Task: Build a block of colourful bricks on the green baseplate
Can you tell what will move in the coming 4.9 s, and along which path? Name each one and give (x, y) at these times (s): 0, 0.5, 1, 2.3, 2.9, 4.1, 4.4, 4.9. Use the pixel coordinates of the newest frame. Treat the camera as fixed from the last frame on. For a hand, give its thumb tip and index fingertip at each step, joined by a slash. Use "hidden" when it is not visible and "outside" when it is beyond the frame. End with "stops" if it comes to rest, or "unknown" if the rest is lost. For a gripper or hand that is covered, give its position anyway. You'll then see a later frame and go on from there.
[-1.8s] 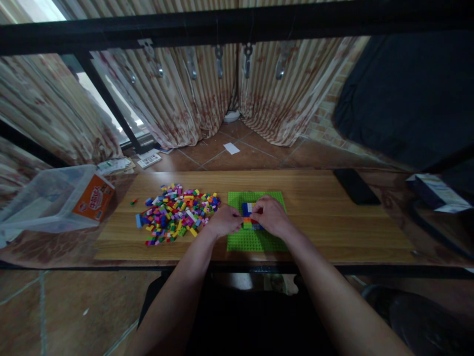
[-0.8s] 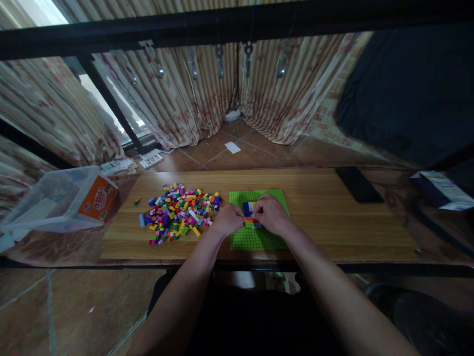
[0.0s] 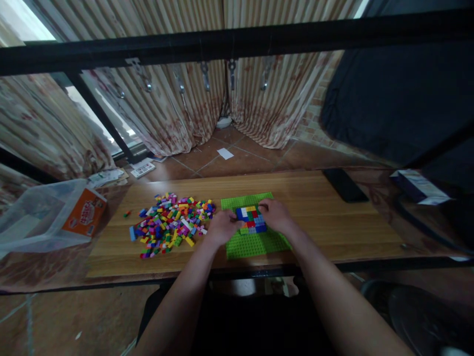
left hand: (242, 224)/(238, 225) (240, 220)/(237, 221) (228, 215)/(229, 213) (166, 218)/(172, 218) (179, 219)/(182, 216) (180, 211)/(187, 209) (180, 209)/(184, 206) (190, 207)/(195, 203)

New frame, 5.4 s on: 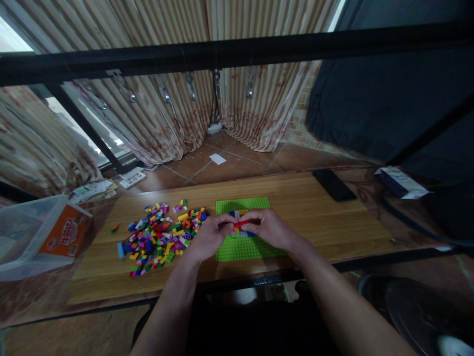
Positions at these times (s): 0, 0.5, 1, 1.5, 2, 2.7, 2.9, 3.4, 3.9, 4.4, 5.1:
long red brick: (241, 224) (247, 228) (256, 226) (251, 228) (206, 258) (197, 253) stops
light blue brick: hidden hidden hidden hidden hidden hidden hidden hidden hidden (149, 212) (243, 216)
left hand: (233, 225)/(240, 225) (234, 225)/(237, 229) (232, 226)/(235, 230) (226, 226)/(231, 231) (171, 230)/(178, 229) (118, 259)/(118, 262) (120, 251)/(122, 252) (139, 227)/(141, 222) (146, 226)/(148, 223) (159, 212)/(162, 224) (237, 213)/(238, 225)
right hand: (241, 228)/(237, 228) (255, 226)/(254, 230) (262, 224)/(261, 227) (256, 226)/(255, 230) (212, 254)/(212, 259) (201, 248)/(201, 252) (199, 247)/(199, 252) (198, 248)/(198, 254) (200, 245)/(200, 251) (215, 222)/(214, 227) (246, 219)/(245, 216)

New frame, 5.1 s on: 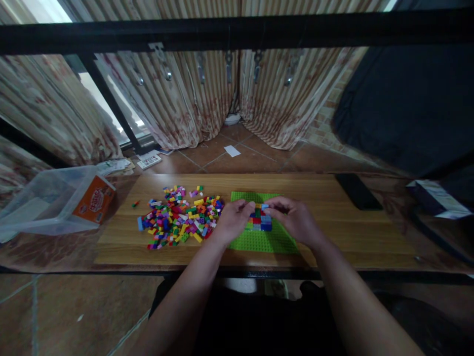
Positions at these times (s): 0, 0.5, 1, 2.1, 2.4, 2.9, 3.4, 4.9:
light blue brick: (264, 207) (259, 224) stops
left hand: (255, 204)/(254, 215) (245, 221)/(247, 222) (246, 225)/(246, 223) (249, 222)/(247, 225) (244, 222)/(248, 223) (246, 223)/(248, 219) (188, 200)/(193, 195) (248, 219)/(249, 213)
right hand: (265, 211)/(263, 208) (259, 226)/(258, 229) (258, 225)/(256, 225) (265, 210)/(265, 213) (272, 203)/(270, 207) (266, 210)/(266, 213) (265, 209)/(265, 213) (274, 228)/(271, 227)

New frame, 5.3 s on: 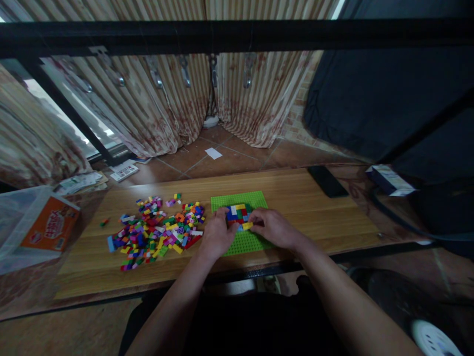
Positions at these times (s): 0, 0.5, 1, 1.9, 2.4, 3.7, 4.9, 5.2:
left hand: (235, 223)/(229, 212) (241, 225)/(229, 211) (235, 221)/(229, 210) (240, 222)/(229, 211) (237, 221)/(231, 211) (152, 200)/(153, 199) (161, 201)/(159, 199) (158, 201)/(157, 200)
right hand: (252, 228)/(251, 227) (251, 229)/(251, 227) (250, 228)/(250, 228) (250, 222)/(255, 225) (248, 224)/(256, 228) (200, 240)/(198, 244) (176, 247)/(177, 246) (183, 246)/(184, 243)

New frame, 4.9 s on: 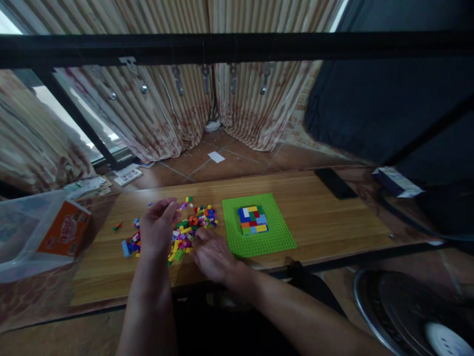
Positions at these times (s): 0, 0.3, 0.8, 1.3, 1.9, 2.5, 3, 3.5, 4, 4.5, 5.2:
left hand: (181, 202)/(177, 201) (177, 203)/(175, 202) (170, 209)/(169, 208) (150, 217)/(153, 217) (139, 218)/(143, 216) (157, 242)/(172, 229) (156, 242)/(172, 229) (166, 230)/(167, 229) (224, 224)/(226, 217) (203, 216)/(207, 209) (182, 230)/(192, 219)
right hand: (193, 250)/(193, 248) (199, 248)/(200, 246) (216, 232)/(211, 235) (202, 245)/(199, 243) (185, 256)/(177, 253) (192, 243)/(188, 246) (199, 233)/(193, 234) (201, 231)/(196, 234) (220, 214)/(216, 214) (233, 218)/(231, 217) (216, 229)/(210, 230)

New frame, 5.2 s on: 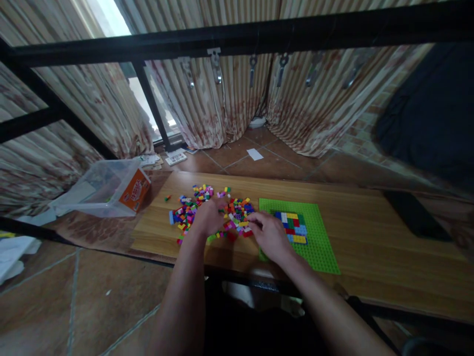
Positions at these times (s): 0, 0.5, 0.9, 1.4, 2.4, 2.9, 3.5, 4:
narrow yellow brick: (244, 224) (244, 224) (244, 225) (255, 214) (258, 224) (236, 234) hidden hidden
left hand: (218, 215)/(228, 207) (213, 210)/(218, 197) (220, 215)/(228, 209) (250, 210)/(252, 207) (225, 204)/(230, 204) (223, 209)/(229, 208) (246, 215)/(252, 216) (248, 221)/(256, 212)
right hand: (251, 223)/(244, 223) (254, 225)/(249, 220) (246, 227)/(242, 223) (261, 219)/(258, 218) (261, 227)/(258, 226) (245, 225)/(242, 226) (252, 210)/(249, 211) (248, 213)/(247, 217)

